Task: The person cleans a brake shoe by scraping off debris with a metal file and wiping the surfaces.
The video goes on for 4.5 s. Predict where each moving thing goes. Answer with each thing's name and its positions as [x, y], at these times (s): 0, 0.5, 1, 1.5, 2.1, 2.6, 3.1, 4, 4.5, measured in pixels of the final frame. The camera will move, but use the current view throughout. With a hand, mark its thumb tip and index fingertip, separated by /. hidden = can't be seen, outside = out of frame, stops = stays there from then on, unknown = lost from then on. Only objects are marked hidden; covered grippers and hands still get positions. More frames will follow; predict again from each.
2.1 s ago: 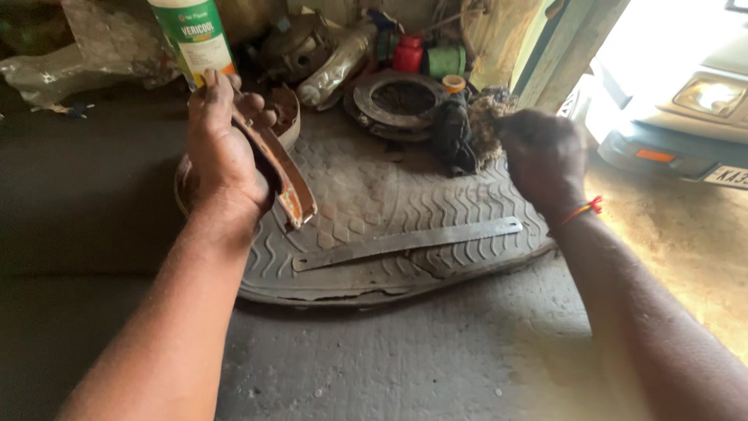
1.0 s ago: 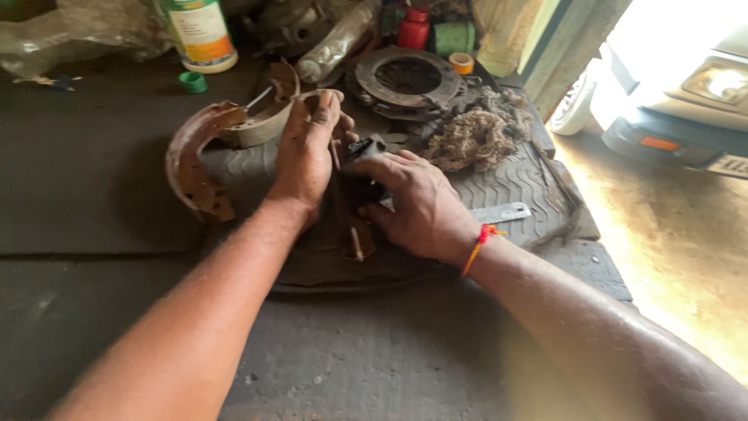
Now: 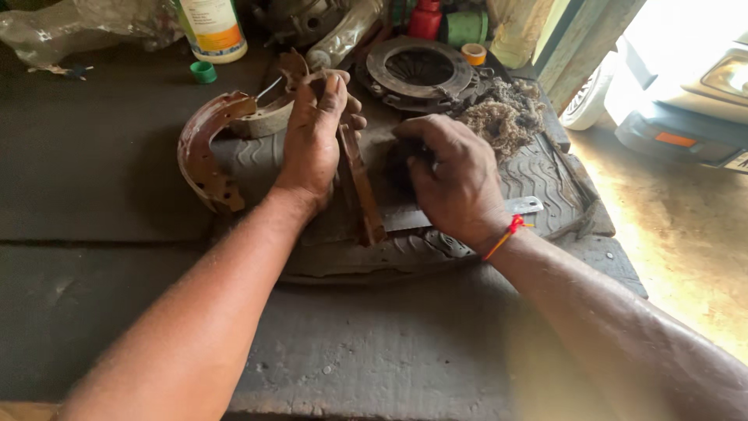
rusty curved brake shoe: [355, 170] [350, 160] [356, 168] [359, 174] [354, 166] [350, 170] [339, 150] [338, 141] [331, 134]
black cloth: [406, 164] [382, 175] [386, 196] [382, 196] [379, 200] [390, 185] [476, 140] [400, 174] [499, 144]
tan fibrous rag: [500, 119] [500, 119] [500, 119] [500, 119] [500, 119] [500, 119] [517, 83] [515, 94] [515, 94]
left hand: [334, 81]/[347, 78] [336, 80]/[342, 77] [347, 82]/[359, 83] [361, 85]/[374, 86] [359, 85]/[370, 89] [347, 81]/[361, 85] [345, 78]/[341, 66] [342, 68]/[329, 51] [339, 58]/[324, 40]
right hand: [417, 157]/[403, 129] [389, 209]/[345, 156] [403, 214]/[358, 187] [407, 208]/[366, 191] [402, 231]/[361, 214] [400, 211]/[385, 199] [500, 121]/[484, 105] [409, 196]/[404, 195] [391, 209]/[389, 184]

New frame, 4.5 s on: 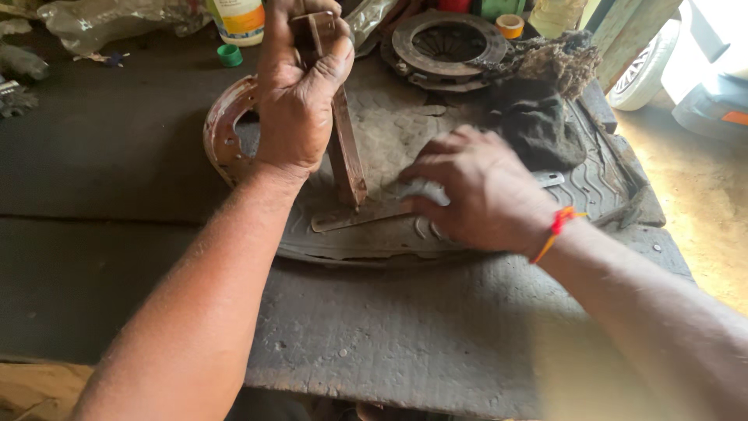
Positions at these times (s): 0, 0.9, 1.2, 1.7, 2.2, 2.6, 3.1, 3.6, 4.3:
rusty curved brake shoe: [342, 123] [328, 119] [324, 116] [325, 119] [329, 118] [330, 117] [328, 117] [327, 119] [323, 112]
flat metal file blade: [430, 200] [561, 114] [477, 70] [537, 160] [533, 225] [525, 221] [486, 224] [491, 238] [541, 201]
left hand: [348, 43]/[332, 25] [317, 30]/[299, 13] [327, 34]/[304, 14] [333, 35]/[316, 32] [336, 34]/[322, 33] [337, 36]/[319, 31] [340, 35]/[324, 38] [338, 38]/[324, 35] [295, 40]/[286, 29]
right hand: [406, 199]/[406, 173] [586, 66]/[552, 47] [455, 140]/[476, 162] [393, 185]/[387, 167] [386, 193]/[378, 178] [386, 182]/[377, 168] [383, 176]/[368, 154] [379, 184]/[356, 164] [408, 189]/[390, 170]

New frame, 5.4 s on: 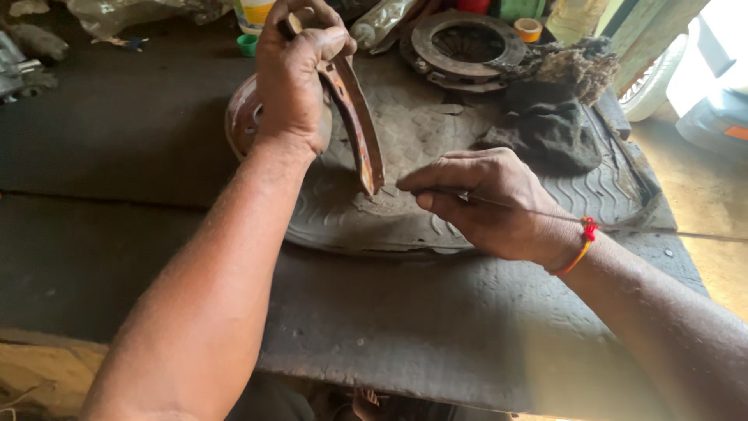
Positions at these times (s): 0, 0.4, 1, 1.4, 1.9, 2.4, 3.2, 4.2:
rusty curved brake shoe: [353, 105] [354, 105] [366, 117] [368, 119] [378, 129] [368, 125] [394, 155] [381, 189]
flat metal file blade: [555, 218] [580, 192] [588, 164] [561, 205] [550, 203] [566, 172] [549, 88] [491, 129]
left hand: [332, 36]/[324, 18] [325, 35]/[323, 23] [335, 44]/[336, 38] [369, 39]/[368, 38] [354, 30]/[385, 60] [322, 25]/[360, 57] [360, 55]/[392, 75] [416, 174]/[372, 163]
right hand: [420, 199]/[402, 185] [432, 192]/[417, 181] [427, 200]/[410, 189] [430, 173]/[419, 140] [431, 169]/[415, 143] [441, 160]/[425, 142] [478, 137]/[471, 127] [481, 144]/[477, 108]

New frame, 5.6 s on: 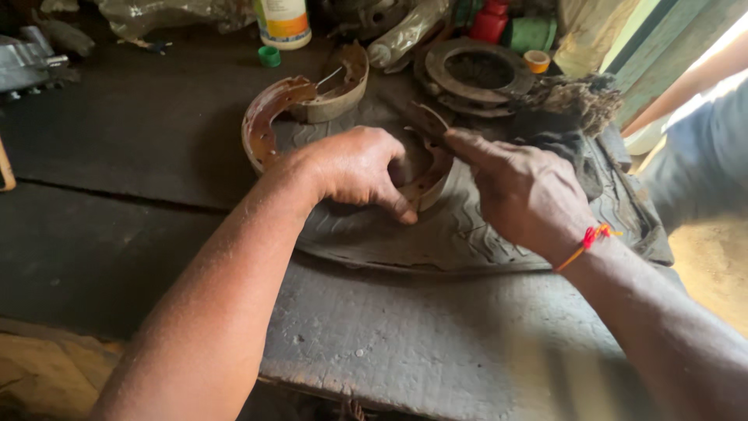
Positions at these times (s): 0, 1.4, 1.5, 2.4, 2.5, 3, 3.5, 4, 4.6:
rusty curved brake shoe: [439, 170] [443, 159] [439, 161] [448, 160] [443, 160] [444, 163] [428, 176] [435, 177] [431, 187]
flat metal file blade: [479, 152] [471, 183] [472, 165] [469, 187] [469, 164] [470, 167] [485, 150] [465, 171] [468, 162]
left hand: [408, 222]/[398, 184] [409, 215]/[389, 189] [411, 219]/[385, 191] [412, 217]/[390, 192] [412, 217]/[390, 193] [410, 218]/[390, 191] [385, 216]/[385, 166] [412, 215]/[410, 194] [398, 222]/[399, 195]
right hand: [478, 167]/[449, 130] [464, 180]/[426, 158] [469, 175]/[427, 137] [467, 192]/[442, 159] [465, 179]/[447, 144] [466, 181]/[445, 145] [495, 169]/[483, 129] [464, 171]/[450, 146] [469, 174]/[442, 150]

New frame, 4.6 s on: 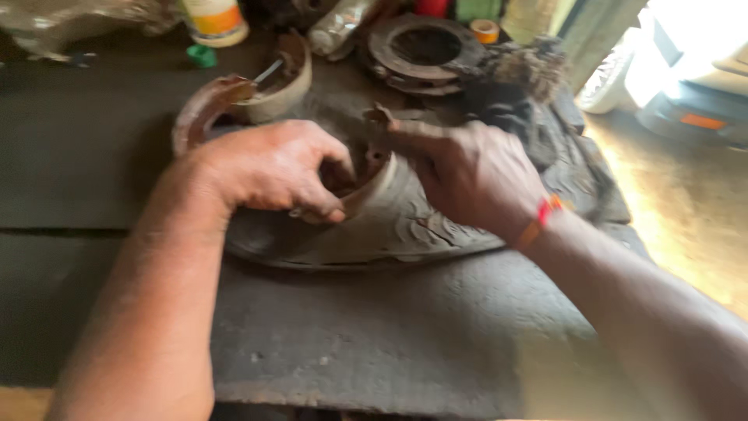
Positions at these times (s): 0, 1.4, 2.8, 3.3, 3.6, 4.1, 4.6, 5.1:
rusty curved brake shoe: [379, 178] [381, 191] [383, 190] [380, 188] [381, 188] [379, 191] [380, 195] [374, 199]
flat metal file blade: [415, 146] [412, 143] [408, 147] [406, 134] [401, 135] [404, 131] [442, 115] [432, 147]
left hand: [347, 219]/[348, 189] [370, 232]/[360, 197] [379, 213]/[353, 190] [377, 212]/[352, 189] [375, 207]/[351, 187] [378, 208]/[353, 185] [363, 210]/[384, 170] [319, 155]/[297, 147]
right hand: [417, 159]/[387, 137] [415, 147]/[390, 123] [413, 154]/[386, 117] [419, 147]/[396, 113] [413, 149]/[390, 112] [418, 147]/[396, 108] [448, 130]/[439, 93] [439, 153]/[444, 147]

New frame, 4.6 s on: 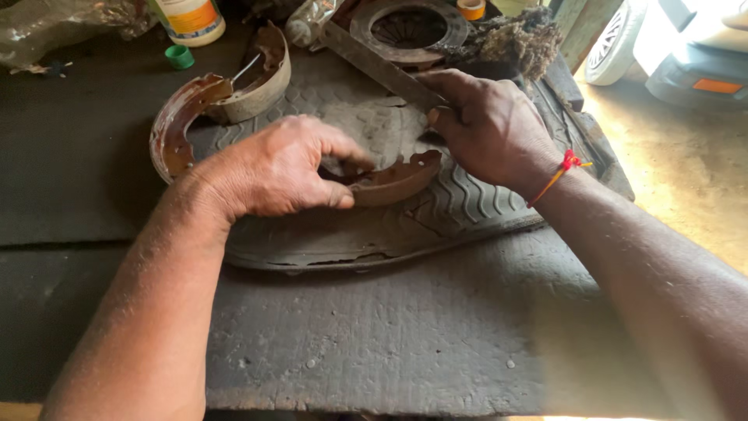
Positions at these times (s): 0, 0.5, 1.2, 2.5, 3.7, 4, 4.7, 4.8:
rusty curved brake shoe: [368, 189] [365, 194] [350, 190] [358, 185] [357, 164] [362, 164] [365, 158] [367, 156]
flat metal file blade: [427, 102] [420, 136] [436, 135] [394, 168] [401, 175] [405, 186] [409, 151] [411, 153]
left hand: [350, 206]/[371, 164] [304, 152]/[282, 146] [354, 181]/[366, 143] [359, 219]/[350, 165] [351, 241]/[366, 189] [360, 236]/[361, 188] [366, 233]/[360, 162] [367, 232]/[360, 161]
right hand: [433, 117]/[422, 79] [426, 142]/[432, 135] [434, 144]/[426, 121] [387, 168]/[363, 129] [400, 174]/[379, 134] [393, 174]/[373, 135] [402, 153]/[392, 106] [401, 150]/[390, 103]

